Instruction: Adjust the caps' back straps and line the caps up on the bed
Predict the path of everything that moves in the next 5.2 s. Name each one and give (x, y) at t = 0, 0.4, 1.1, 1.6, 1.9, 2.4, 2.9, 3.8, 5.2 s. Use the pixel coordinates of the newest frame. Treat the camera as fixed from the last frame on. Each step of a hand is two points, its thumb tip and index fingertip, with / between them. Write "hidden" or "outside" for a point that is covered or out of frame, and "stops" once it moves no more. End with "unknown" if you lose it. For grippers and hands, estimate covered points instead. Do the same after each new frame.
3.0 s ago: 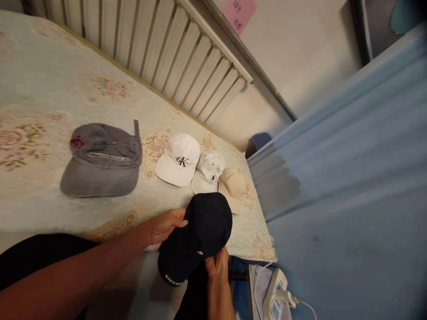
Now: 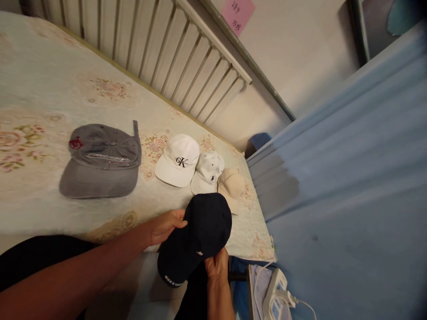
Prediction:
dark navy baseball cap: (198, 236) (198, 237) (196, 237) (196, 239) (197, 240) (200, 242) (200, 241) (197, 242) (229, 214)
left hand: (189, 226)/(198, 222) (189, 226)/(197, 221) (186, 228)/(196, 219) (184, 228)/(193, 218) (185, 228)/(193, 217) (186, 227)/(192, 216) (185, 226)/(191, 217) (186, 224)/(193, 213) (218, 207)/(216, 205)
right hand: (216, 234)/(211, 229) (216, 234)/(211, 229) (214, 234)/(211, 228) (216, 232)/(212, 225) (217, 232)/(211, 224) (218, 233)/(211, 225) (217, 232)/(211, 225) (216, 233)/(211, 225) (240, 213)/(239, 216)

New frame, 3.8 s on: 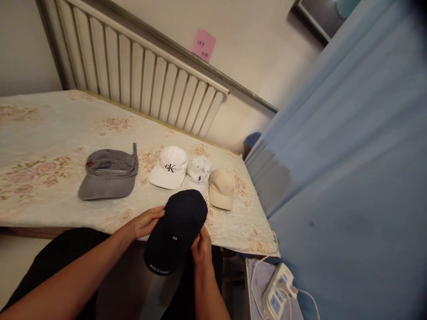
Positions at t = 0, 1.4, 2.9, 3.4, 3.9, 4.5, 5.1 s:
dark navy baseball cap: (177, 228) (214, 206) stops
gray baseball cap: (110, 174) (110, 174) (110, 176) (117, 192) (123, 213) (141, 232) (149, 243)
left hand: (167, 214)/(176, 207) (201, 201)/(201, 200) (101, 196)/(100, 191) (100, 218)/(96, 214) (101, 246)/(102, 237) (104, 265)/(116, 251) (115, 256)/(132, 254)
right hand: (200, 224)/(197, 218) (228, 207)/(228, 210) (182, 226)/(183, 226) (182, 227)/(183, 227) (171, 226)/(170, 227) (163, 226)/(165, 213) (157, 227)/(165, 212)

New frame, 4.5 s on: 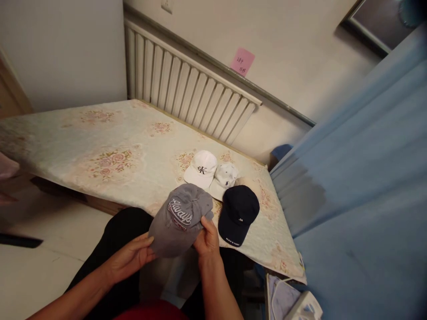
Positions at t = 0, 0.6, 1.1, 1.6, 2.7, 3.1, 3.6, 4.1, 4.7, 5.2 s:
gray baseball cap: (180, 220) (186, 230) (191, 218) (180, 225) (179, 226) (178, 228) (179, 229) (182, 230) (185, 220) (186, 189)
left hand: (156, 238)/(163, 230) (164, 233)/(172, 236) (180, 249)/(180, 226) (173, 239)/(176, 238) (170, 244)/(173, 247) (170, 245)/(173, 244) (170, 246)/(174, 247) (173, 255)/(173, 257) (178, 268)/(181, 259) unknown
right hand: (201, 217)/(202, 207) (199, 217)/(203, 206) (200, 200)/(202, 199) (183, 218)/(181, 213) (180, 212)/(183, 199) (180, 213)/(184, 200) (179, 219)/(182, 206) (206, 205)/(197, 202) (200, 195)/(206, 196) (198, 181)/(193, 175)

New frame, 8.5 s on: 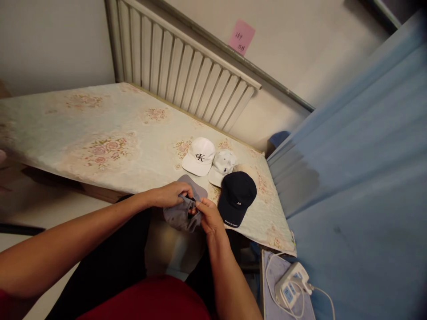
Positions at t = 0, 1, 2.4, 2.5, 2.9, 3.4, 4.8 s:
left hand: (179, 200)/(191, 200) (195, 206)/(195, 202) (185, 197)/(184, 193) (185, 197)/(185, 193) (185, 197)/(186, 193) (186, 199)/(189, 195) (186, 204)/(187, 202)
right hand: (195, 202)/(196, 204) (197, 201)/(199, 199) (196, 197)/(193, 198) (195, 198)/(192, 200) (192, 200)/(189, 204) (190, 199)/(188, 203) (188, 201)/(188, 197)

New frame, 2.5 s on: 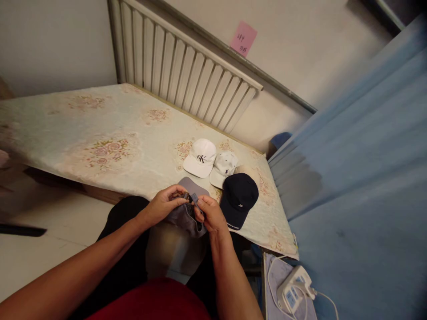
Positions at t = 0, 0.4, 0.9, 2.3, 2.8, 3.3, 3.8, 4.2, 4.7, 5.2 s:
left hand: (188, 200)/(187, 196) (188, 200)/(188, 195) (188, 201)/(191, 198) (188, 207)/(189, 204) (184, 202)/(186, 204) (191, 199)/(185, 205) (190, 203)/(183, 207) (186, 203)/(178, 205) (187, 203)/(179, 205) (186, 207)/(181, 209)
right hand: (197, 200)/(194, 203) (194, 203)/(191, 206) (193, 202)/(190, 206) (191, 204)/(191, 199) (191, 209)/(192, 201) (192, 208)/(193, 201) (188, 210)/(188, 203) stops

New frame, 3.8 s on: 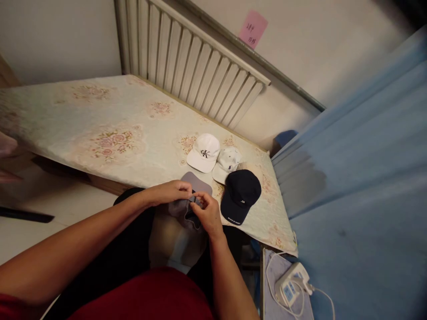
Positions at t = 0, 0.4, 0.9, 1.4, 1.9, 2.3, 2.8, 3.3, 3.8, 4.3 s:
left hand: (193, 196)/(187, 199) (189, 196)/(182, 198) (190, 196)/(182, 198) (189, 200)/(185, 201) (188, 204)/(190, 198) (187, 204)/(189, 200) (187, 207)/(184, 206) (191, 207)/(187, 209) (192, 210)/(189, 209) (192, 206)/(190, 206)
right hand: (191, 203)/(191, 196) (193, 204)/(192, 198) (191, 205)/(190, 197) (190, 203)/(192, 201) (192, 202)/(195, 200) (191, 206)/(193, 202) (191, 208)/(193, 205) (195, 206)/(197, 204) stops

